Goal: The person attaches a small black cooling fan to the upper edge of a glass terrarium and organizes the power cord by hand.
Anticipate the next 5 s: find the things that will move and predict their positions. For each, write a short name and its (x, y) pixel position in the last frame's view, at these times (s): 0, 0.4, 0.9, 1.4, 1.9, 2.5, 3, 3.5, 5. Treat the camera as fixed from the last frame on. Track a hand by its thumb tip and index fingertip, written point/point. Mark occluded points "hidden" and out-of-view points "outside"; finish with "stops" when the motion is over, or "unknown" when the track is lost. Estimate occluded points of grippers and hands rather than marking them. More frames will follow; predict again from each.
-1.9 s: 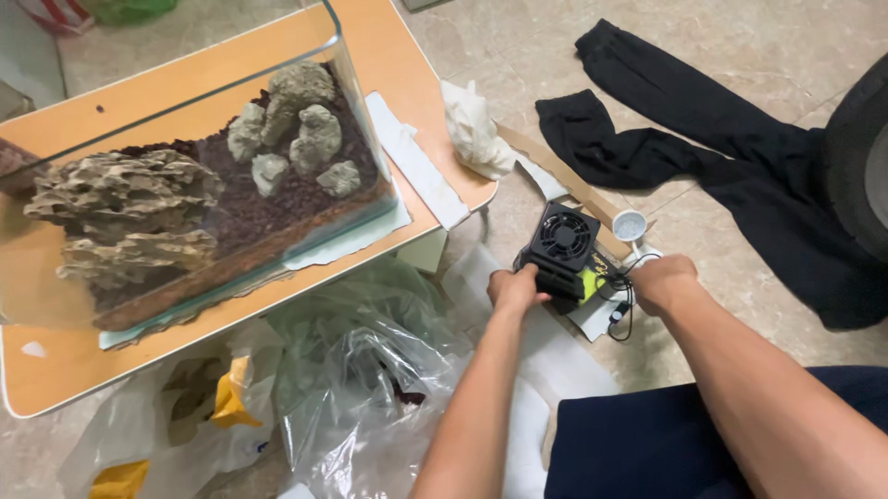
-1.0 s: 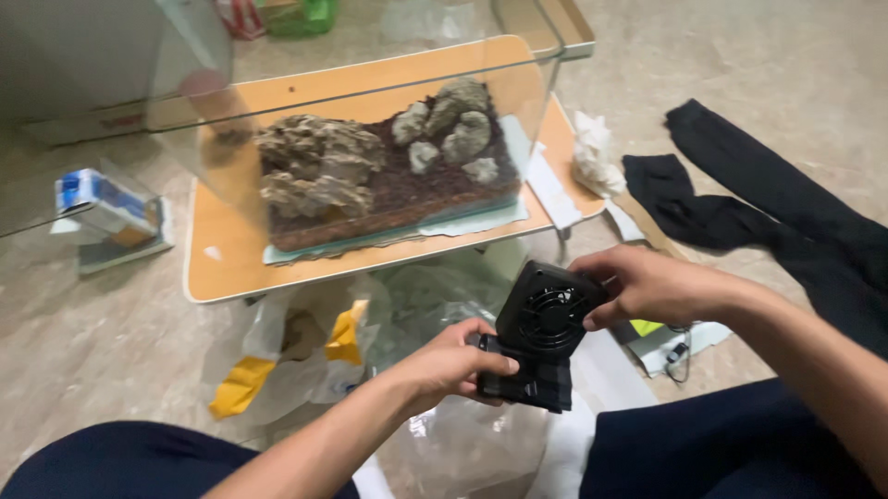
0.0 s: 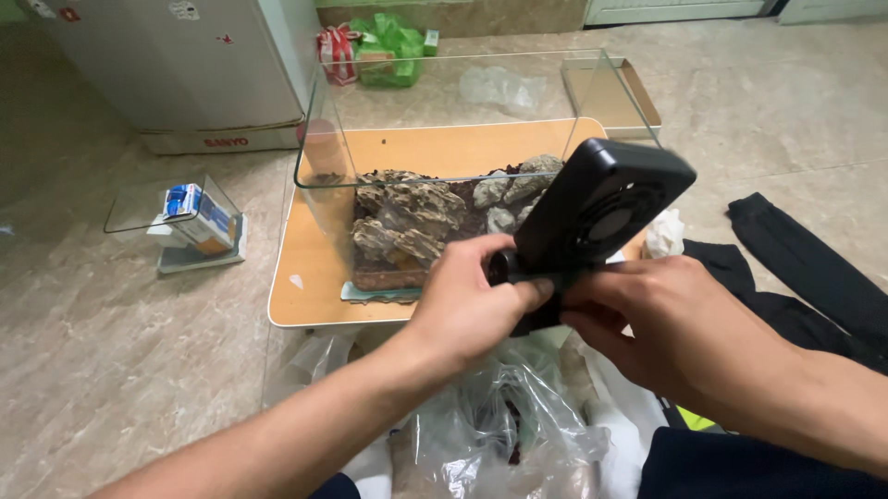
small black cooling fan: (583, 229) (567, 177) outside (507, 43) (514, 46) (505, 39) (503, 19) (516, 11) (500, 15)
left hand: (548, 288)/(548, 266) (524, 244)/(527, 219) (479, 56)/(476, 37) (472, 112)/(466, 81) (475, 110)/(473, 78) (474, 107)/(472, 80) (464, 94)/(462, 61) (487, 74)/(478, 40) (463, 84)/(464, 60)
right hand: (570, 322)/(566, 317) (548, 278)/(557, 269) (533, 75)/(501, 105) (509, 142)/(501, 116) (516, 149)/(518, 133) (497, 127)/(497, 113) (491, 115)/(487, 105) (525, 101)/(519, 84) (502, 108)/(484, 99)

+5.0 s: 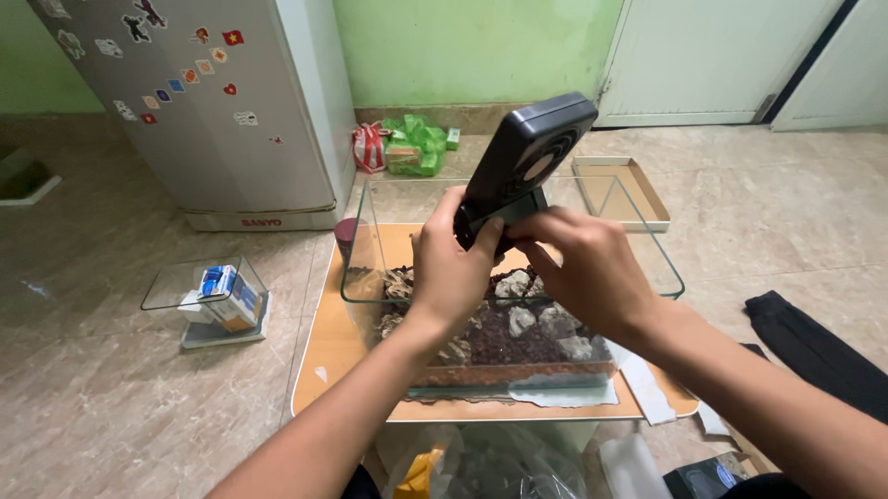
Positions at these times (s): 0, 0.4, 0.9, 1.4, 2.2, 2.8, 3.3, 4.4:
small black cooling fan: (524, 166) (536, 176) (539, 169) (525, 165) (536, 176) (527, 172) (521, 179) (529, 186)
left hand: (491, 219)/(491, 198) (501, 223)/(499, 198) (501, 217)/(500, 197) (502, 216)/(502, 196) (503, 224)/(504, 203) (507, 221)/(504, 197) (505, 225)/(502, 201) (513, 229)/(511, 211)
right hand: (525, 239)/(509, 232) (517, 242)/(524, 233) (528, 242)/(528, 226) (518, 243)/(525, 221) (524, 246)/(523, 238) (528, 249)/(522, 236) (530, 261)/(522, 240) (536, 267)/(525, 263)

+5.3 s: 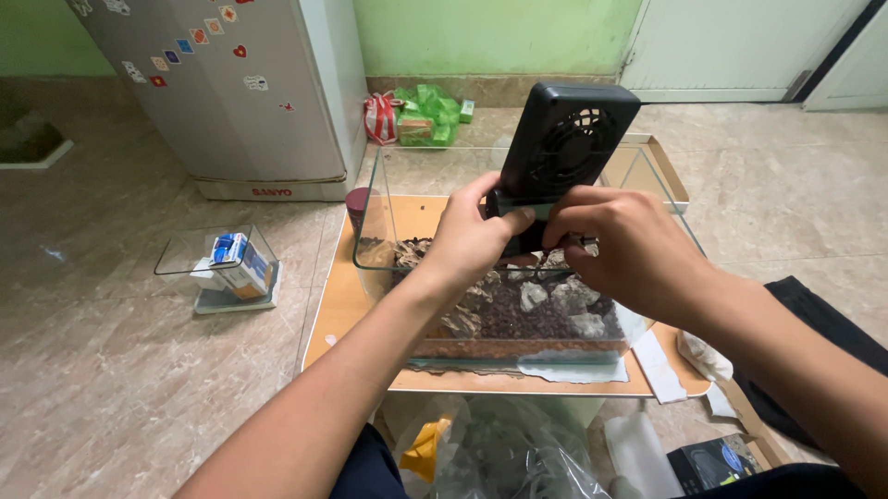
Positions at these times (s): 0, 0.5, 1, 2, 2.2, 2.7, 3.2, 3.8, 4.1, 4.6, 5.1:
small black cooling fan: (559, 161) (561, 163) (561, 160) (566, 160) (568, 163) (566, 163) (565, 160) (554, 161) (547, 160) (544, 192) (547, 213)
left hand: (535, 208)/(535, 184) (536, 209)/(536, 185) (538, 209)/(536, 184) (535, 209)/(533, 184) (530, 206)/(529, 184) (538, 213)/(537, 190) (536, 213)/(536, 188) (529, 212)/(524, 187) (524, 211)/(514, 183) (472, 198)/(494, 146) (472, 209)/(493, 180)
right hand: (566, 248)/(555, 246) (559, 249)/(547, 238) (559, 242)/(553, 231) (566, 254)/(555, 261) (565, 254)/(553, 265) (574, 249)/(550, 243) (559, 245)/(553, 239) (585, 199)/(576, 182) (628, 192)/(617, 186) (562, 223)/(570, 179) (586, 243)/(557, 177)

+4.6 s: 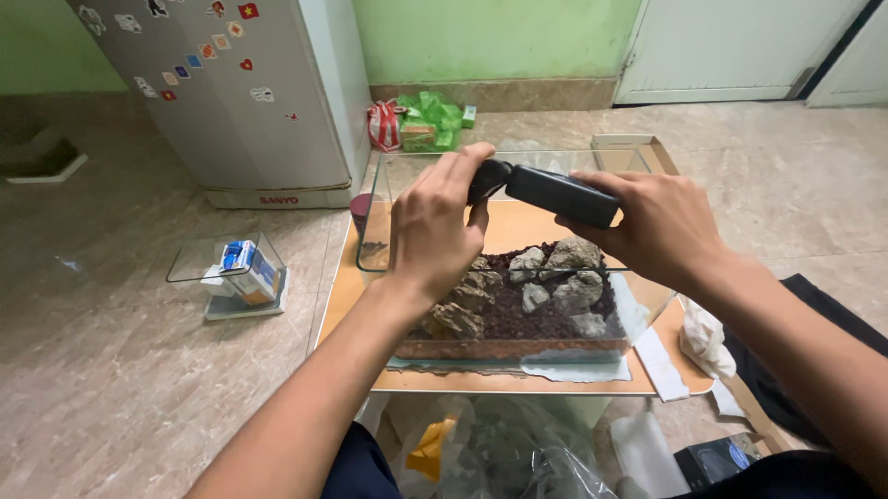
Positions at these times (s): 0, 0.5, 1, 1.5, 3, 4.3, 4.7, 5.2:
small black cooling fan: (544, 193) (548, 213) (550, 199) (529, 198) (577, 235) (560, 195) (573, 174) (574, 172)
left hand: (474, 199)/(493, 149) (474, 211)/(494, 182) (499, 201)/(493, 161) (484, 187)/(479, 155) (518, 239)/(535, 223) (520, 227)/(504, 194) (537, 208)/(539, 199) (521, 202)/(518, 197)
right hand: (563, 223)/(570, 180) (587, 242)/(557, 178) (575, 227)/(577, 178) (564, 250)/(566, 201) (598, 244)/(582, 201) (575, 213)/(617, 195) (602, 188)/(611, 170) (592, 193)/(619, 153)

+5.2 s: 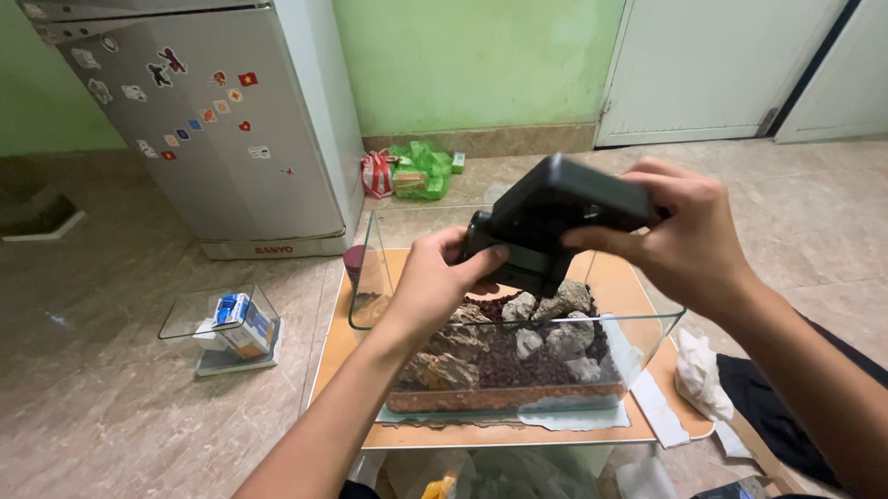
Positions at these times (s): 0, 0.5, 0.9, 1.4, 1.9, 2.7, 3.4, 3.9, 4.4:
small black cooling fan: (552, 222) (534, 242) (557, 237) (538, 267) (543, 265) (583, 149) (565, 172) (570, 180) (572, 189)
left hand: (504, 251)/(502, 245) (498, 241)/(481, 239) (505, 258)/(489, 232) (487, 263)/(498, 239) (466, 260)/(478, 237) (553, 167)/(535, 149) (545, 185)/(528, 176) (540, 197)/(529, 185) (536, 203)/(524, 187)
right hand: (569, 242)/(592, 204) (559, 243)/(575, 214) (623, 208)/(591, 194) (570, 276)/(560, 216) (591, 275)/(552, 209) (605, 165)/(617, 146) (594, 186)/(601, 165) (596, 192)/(603, 170) (604, 221)/(611, 182)

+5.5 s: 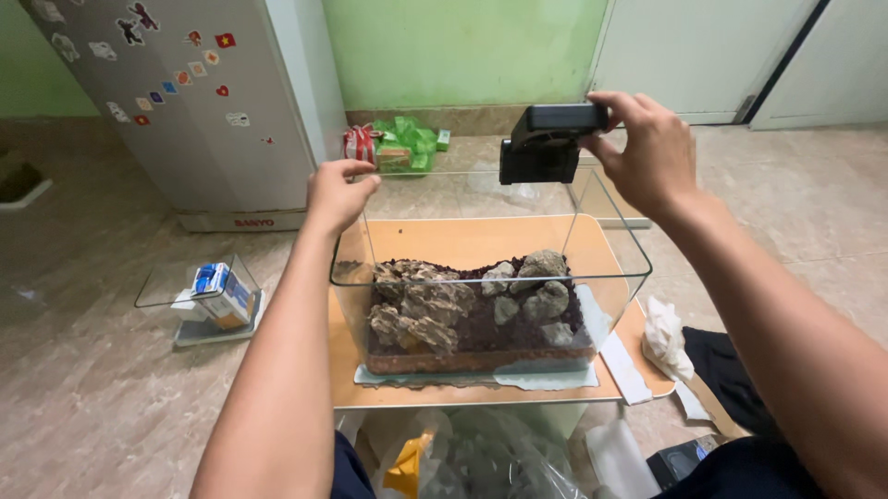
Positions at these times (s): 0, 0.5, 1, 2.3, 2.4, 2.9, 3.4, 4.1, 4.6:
small black cooling fan: (549, 140) (557, 171) (557, 178) (553, 177) (553, 177) (555, 175) (551, 148) (548, 138) (563, 119)
left hand: (380, 178)/(377, 167) (345, 191)/(338, 189) (335, 208)/(332, 208) (332, 218)/(328, 214) (332, 217)/(330, 212) (348, 198)/(346, 193) (348, 200)/(349, 195) (343, 196)/(350, 189) (345, 171)/(347, 163)
right hand: (586, 136)/(590, 94) (589, 198)/(587, 156) (591, 210)/(587, 157) (585, 211)/(580, 155) (586, 210)/(583, 153) (582, 205)/(578, 157) (574, 159)/(580, 122) (569, 144)/(587, 118) (586, 124)/(611, 100)

